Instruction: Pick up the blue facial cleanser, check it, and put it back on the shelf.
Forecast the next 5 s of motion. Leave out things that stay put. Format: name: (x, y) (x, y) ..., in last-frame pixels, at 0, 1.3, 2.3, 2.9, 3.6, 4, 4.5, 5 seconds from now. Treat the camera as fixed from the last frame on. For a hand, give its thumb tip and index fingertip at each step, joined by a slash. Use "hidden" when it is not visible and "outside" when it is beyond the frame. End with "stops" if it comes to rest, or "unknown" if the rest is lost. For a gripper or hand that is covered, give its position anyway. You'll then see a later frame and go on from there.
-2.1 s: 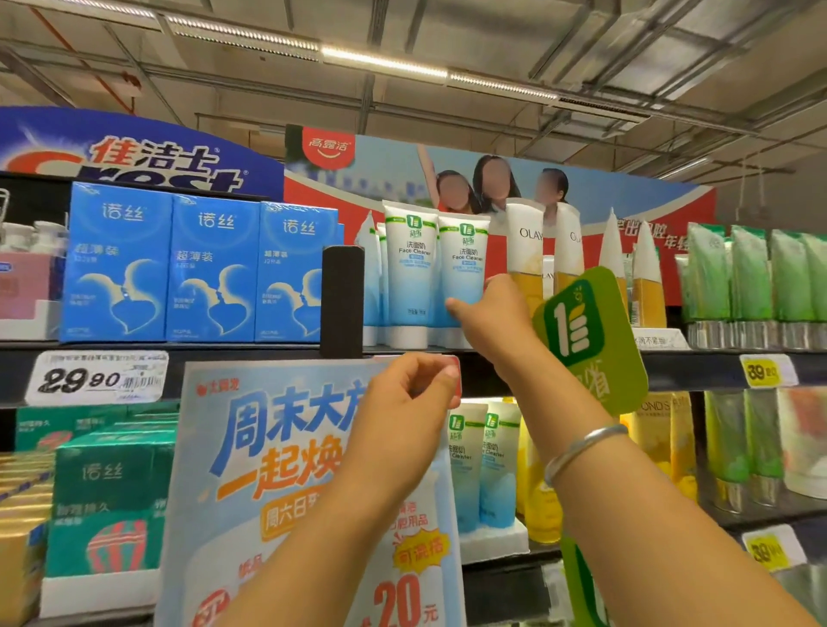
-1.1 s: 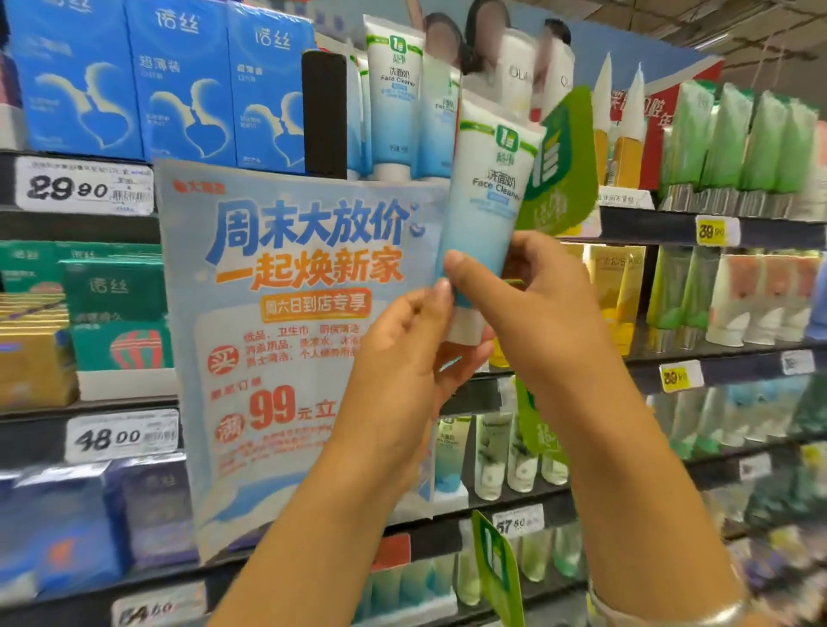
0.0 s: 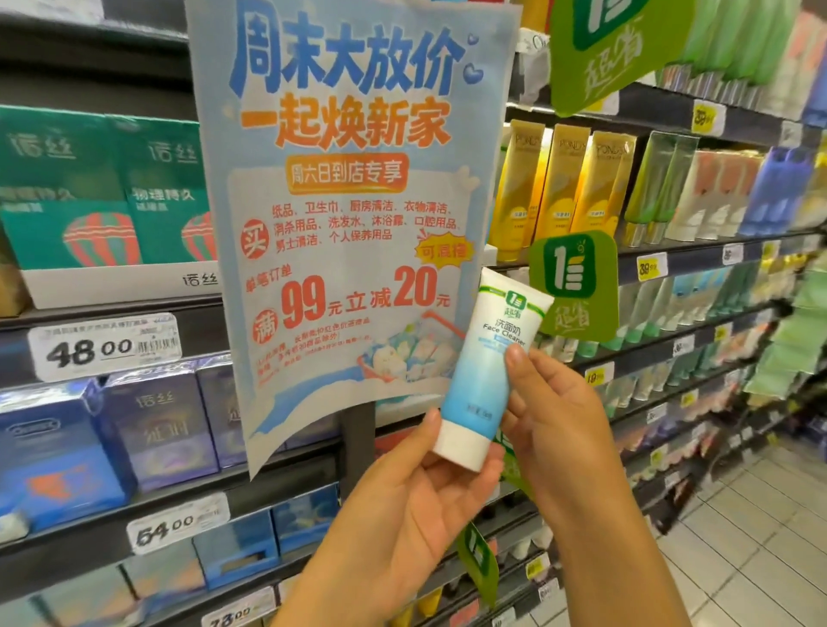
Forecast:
blue and white facial cleanser tube: (491, 368) (617, 394) (626, 409) (631, 418) (605, 419) (602, 424) (646, 427) (707, 468)
left hand: (448, 418)/(494, 419) (612, 456)/(603, 435) (641, 487)/(611, 456) (627, 482)/(610, 459) (597, 488)/(577, 445) (600, 505)/(585, 457) (703, 545)/(664, 496) outside/(760, 518)
right hand: (507, 350)/(482, 341) (624, 365)/(594, 351) (652, 399)/(608, 385) (657, 393)/(597, 383) (635, 400)/(589, 386) (606, 403)/(591, 385) (677, 409)/(610, 379) (696, 414)/(640, 411)

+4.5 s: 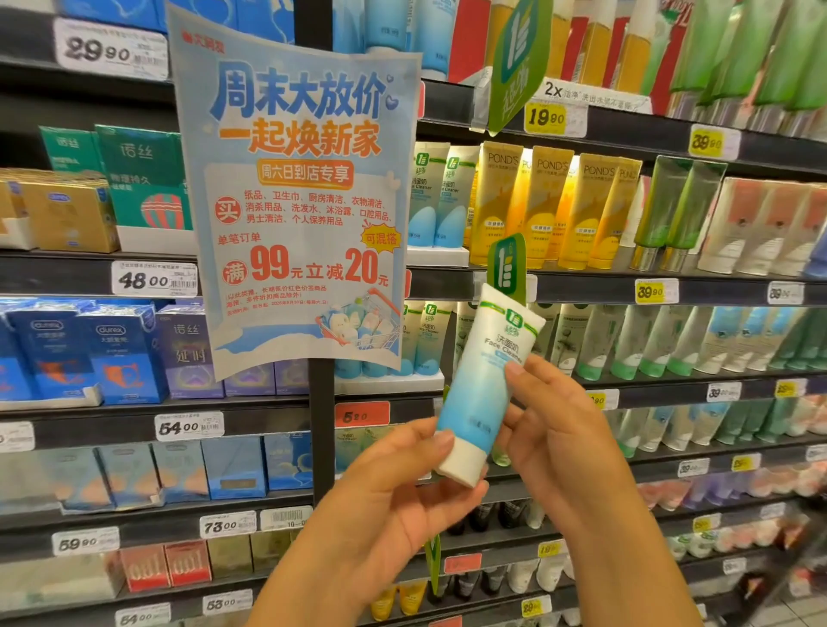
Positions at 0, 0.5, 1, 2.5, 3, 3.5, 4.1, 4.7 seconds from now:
blue and white facial cleanser tube: (485, 384) (508, 415) (523, 378) outside outside (440, 9) (440, 21) (440, 21)
blue and white facial cleanser tube: (388, 23) (388, 23) (388, 23) (388, 23) (392, 4) (383, 2) outside (440, 120)
left hand: (469, 463)/(478, 437) (525, 503)/(531, 457) (545, 487)/(502, 424) outside (404, 28)/outside (402, 19)/outside outside (461, 145)/(463, 79)
right hand: (505, 369)/(476, 347) (515, 374)/(490, 375) (533, 372)/(519, 365) outside (427, 12)/outside (427, 22)/(454, 13) outside (453, 71)/(442, 59)

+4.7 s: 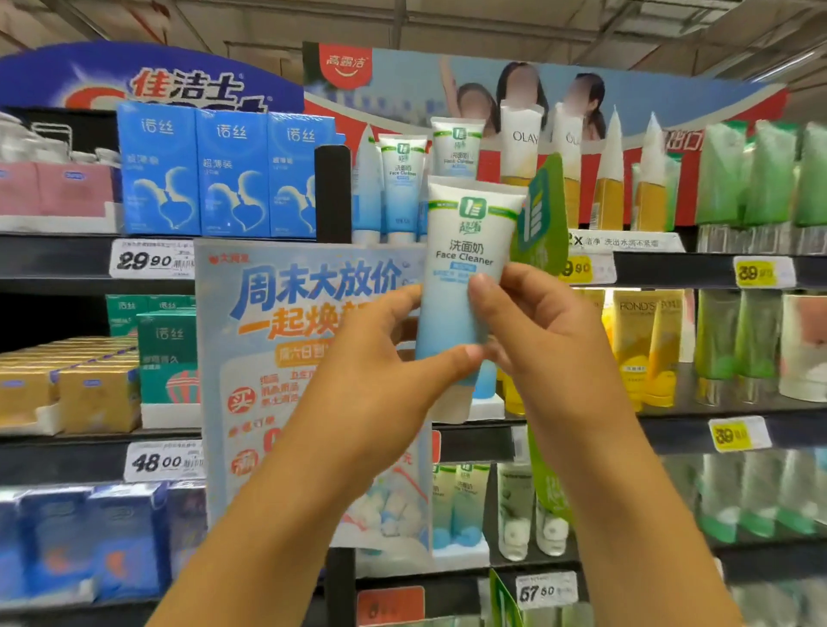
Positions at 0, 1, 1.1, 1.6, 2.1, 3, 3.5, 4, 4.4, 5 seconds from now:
blue and white facial cleanser tube: (460, 297) outside outside outside outside outside outside outside outside outside
left hand: (484, 351)/(480, 284) outside outside outside outside outside outside outside outside outside
right hand: (468, 279)/(455, 269) outside outside outside outside outside outside outside outside outside

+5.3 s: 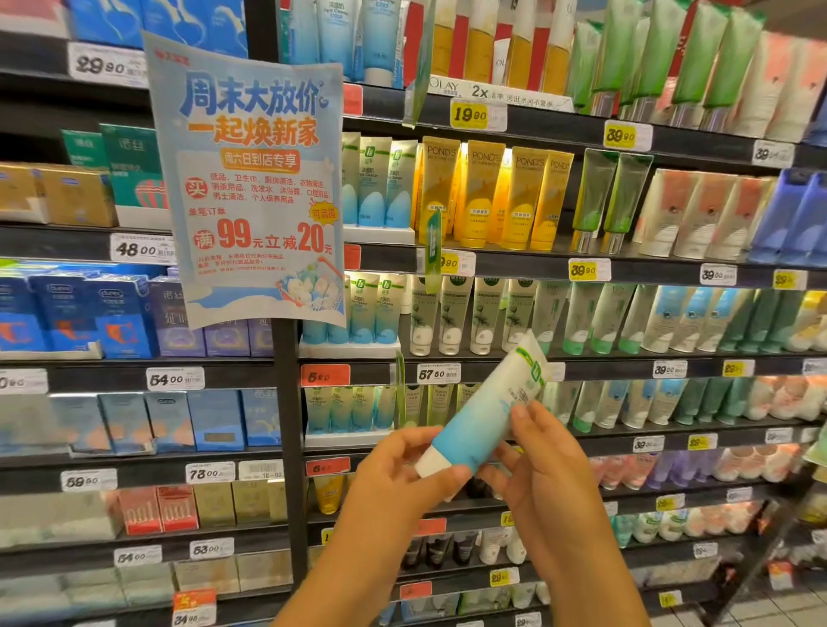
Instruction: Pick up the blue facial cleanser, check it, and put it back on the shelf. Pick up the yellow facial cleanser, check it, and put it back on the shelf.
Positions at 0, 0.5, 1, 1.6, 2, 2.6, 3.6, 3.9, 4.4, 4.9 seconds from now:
blue and white facial cleanser tube: (485, 414) (479, 442) (486, 420) (505, 257) (461, 128) outside (326, 14) (326, 17) (328, 15) outside
yellow and white Olay cleanser tube: (443, 31) (443, 31) (443, 31) (443, 31) (443, 31) (443, 31) (437, 29) (437, 31) (447, 2) (513, 2)
left hand: (475, 478)/(453, 435) (472, 478)/(486, 473) (487, 490)/(480, 457) (518, 334)/(490, 293) (482, 200)/(457, 175) (360, 15)/(348, 9) (347, 47)/(318, 33) (348, 51)/(317, 31) (345, 48)/(321, 34) (382, 21)/outside
right hand: (508, 404)/(489, 386) (501, 412)/(475, 406) (497, 397)/(482, 389) (517, 259)/(506, 224) (478, 118)/(462, 102) (445, 47)/(452, 40) (415, 61)/(442, 54) (420, 60)/(441, 55) (423, 26)/(448, 10) (474, 34)/(495, 18)

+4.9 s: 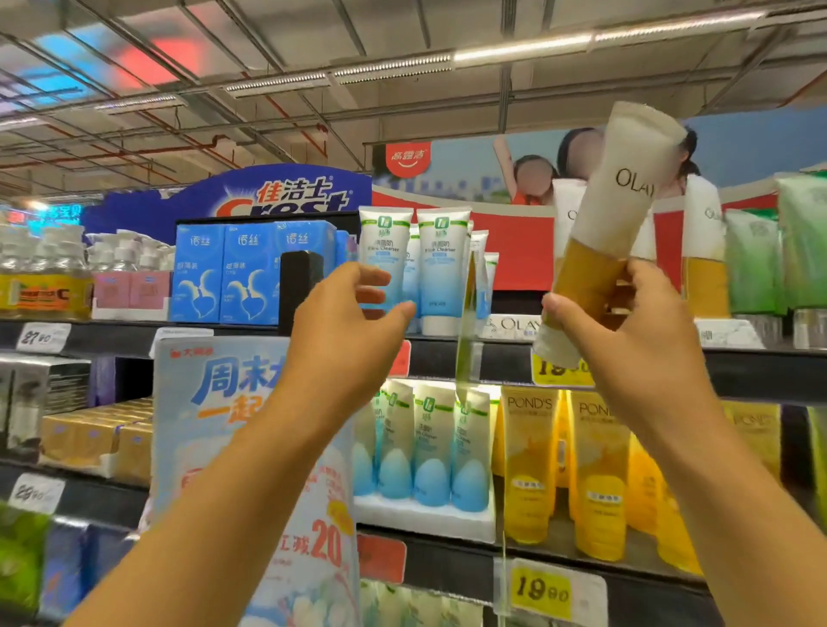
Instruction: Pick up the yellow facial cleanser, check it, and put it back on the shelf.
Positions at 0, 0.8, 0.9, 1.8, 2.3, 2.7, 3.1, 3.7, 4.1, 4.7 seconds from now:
yellow and white Olay cleanser tube: (605, 239) outside outside outside outside outside outside outside outside outside
left hand: (411, 292)/(395, 268) outside outside outside outside outside outside outside outside outside
right hand: (545, 287)/(579, 262) outside outside outside outside outside outside outside outside outside

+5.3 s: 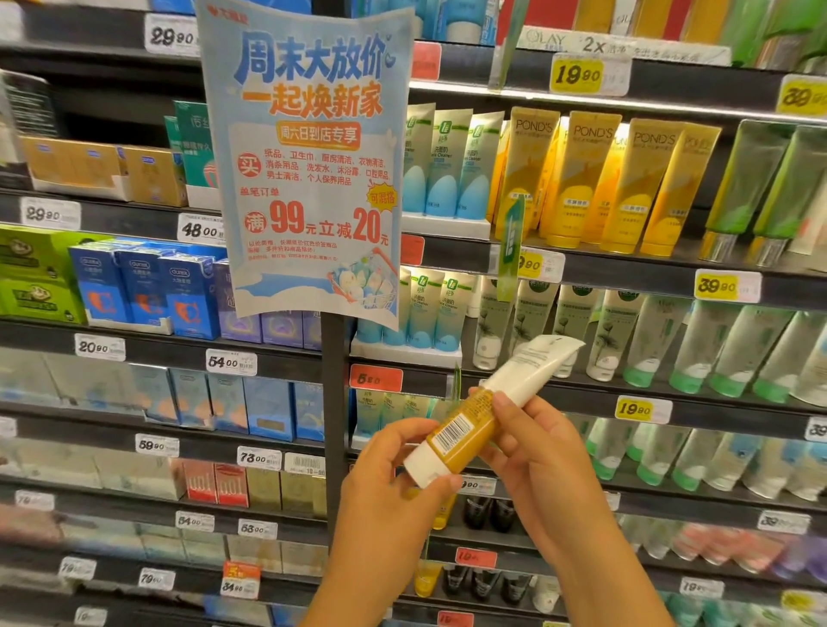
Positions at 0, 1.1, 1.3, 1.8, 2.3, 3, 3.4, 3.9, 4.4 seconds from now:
yellow and white Olay cleanser tube: (488, 407) (626, 364) (650, 341) (684, 208) (739, 46) outside outside outside outside
left hand: (459, 480)/(444, 427) (616, 404)/(629, 413) (656, 376)/(660, 389) (681, 278)/(671, 258) (754, 123)/(704, 97) outside outside (550, 1)/outside outside
right hand: (496, 399)/(472, 381) (638, 355)/(618, 343) (661, 329)/(639, 321) (702, 203)/(674, 184) (767, 46)/(736, 9) outside (571, 10)/outside (563, 9)/outside (568, 13)/outside

